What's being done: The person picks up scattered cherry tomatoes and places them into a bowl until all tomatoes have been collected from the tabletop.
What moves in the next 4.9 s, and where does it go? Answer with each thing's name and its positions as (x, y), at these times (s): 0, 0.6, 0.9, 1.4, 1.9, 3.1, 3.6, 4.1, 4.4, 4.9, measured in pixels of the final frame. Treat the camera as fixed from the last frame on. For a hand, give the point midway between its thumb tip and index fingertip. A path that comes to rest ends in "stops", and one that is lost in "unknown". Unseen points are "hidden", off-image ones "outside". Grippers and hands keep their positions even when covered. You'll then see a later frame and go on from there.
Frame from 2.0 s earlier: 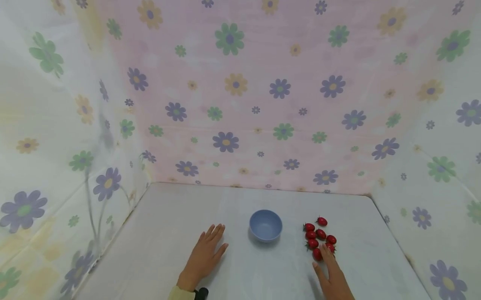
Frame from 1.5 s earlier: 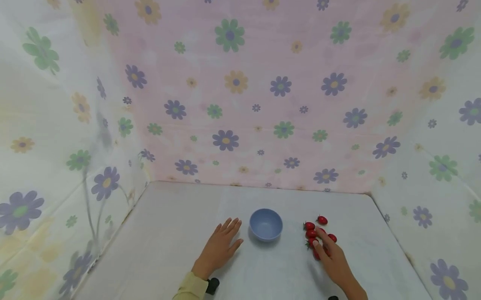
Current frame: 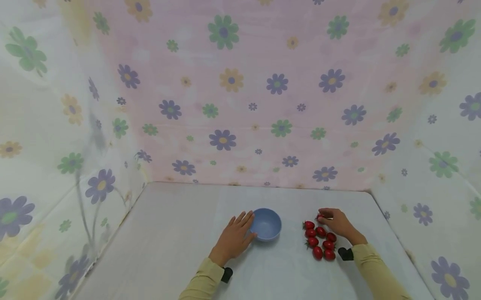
red cherry tomato: (320, 218) (320, 220) (319, 219) (316, 216) (309, 215) (285, 215) (279, 217) (274, 220) (271, 222) (269, 223)
right hand: (314, 215) (311, 220) (312, 219) (309, 215) (303, 214) (279, 214) (273, 217) (268, 220) (265, 221) (263, 223)

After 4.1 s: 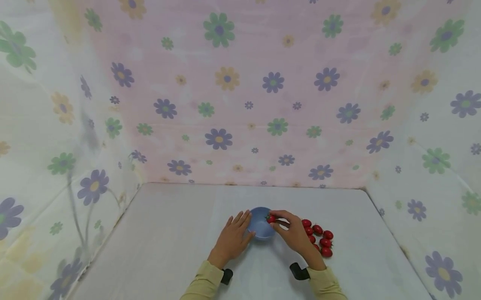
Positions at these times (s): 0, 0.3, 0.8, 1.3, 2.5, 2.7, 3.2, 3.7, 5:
red cherry tomato: (271, 219) (269, 221) (266, 222) (263, 223) stops
right hand: (265, 219) (262, 220) (260, 222) (257, 223) (258, 224) (259, 225) (266, 227) (275, 231) (298, 230)

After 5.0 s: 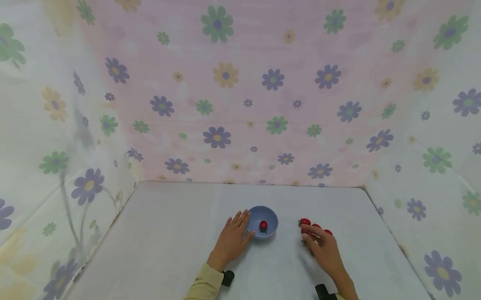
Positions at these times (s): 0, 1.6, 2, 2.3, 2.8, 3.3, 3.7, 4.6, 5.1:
red cherry tomato: (304, 222) (304, 222) (303, 222) (302, 222) (302, 222) (301, 221) (301, 219) (298, 213) (290, 216)
right hand: (297, 229) (300, 213) (297, 221) (296, 222) (296, 222) (296, 221) (295, 219) (292, 213) (284, 216)

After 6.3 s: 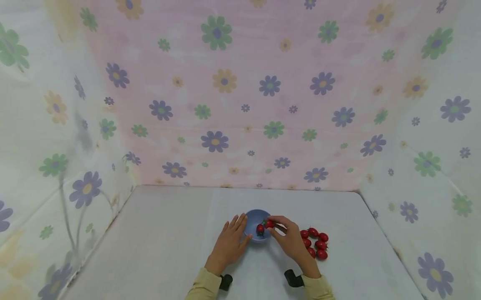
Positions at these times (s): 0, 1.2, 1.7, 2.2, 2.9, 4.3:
red cherry tomato: (269, 224) (261, 229) (258, 233) stops
right hand: (262, 224) (254, 229) (254, 229) (256, 228) (271, 232) (304, 250)

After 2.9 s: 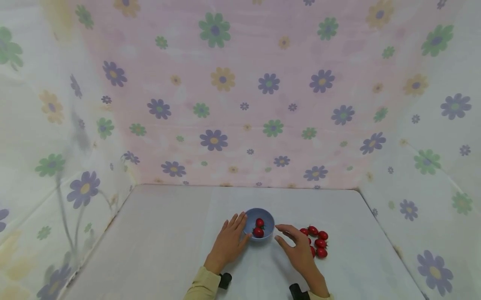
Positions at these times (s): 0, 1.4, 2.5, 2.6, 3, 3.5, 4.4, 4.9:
red cherry tomato: (312, 251) (312, 251) (308, 252) (308, 252) (307, 252) (303, 250) (292, 243) (284, 238)
right hand: (270, 231) (303, 249) (302, 254) (301, 254) (300, 254) (296, 252) (285, 245) (279, 239)

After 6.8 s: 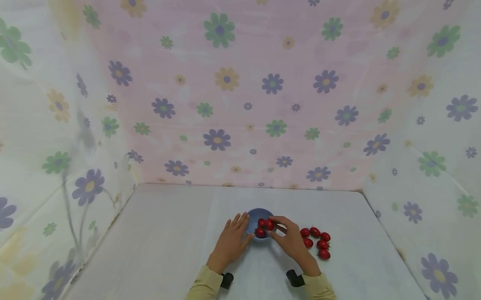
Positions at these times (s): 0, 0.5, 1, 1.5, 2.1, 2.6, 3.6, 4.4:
right hand: (264, 226) (264, 226) (264, 225) (266, 226) (276, 232) (287, 235) (300, 239) (299, 244)

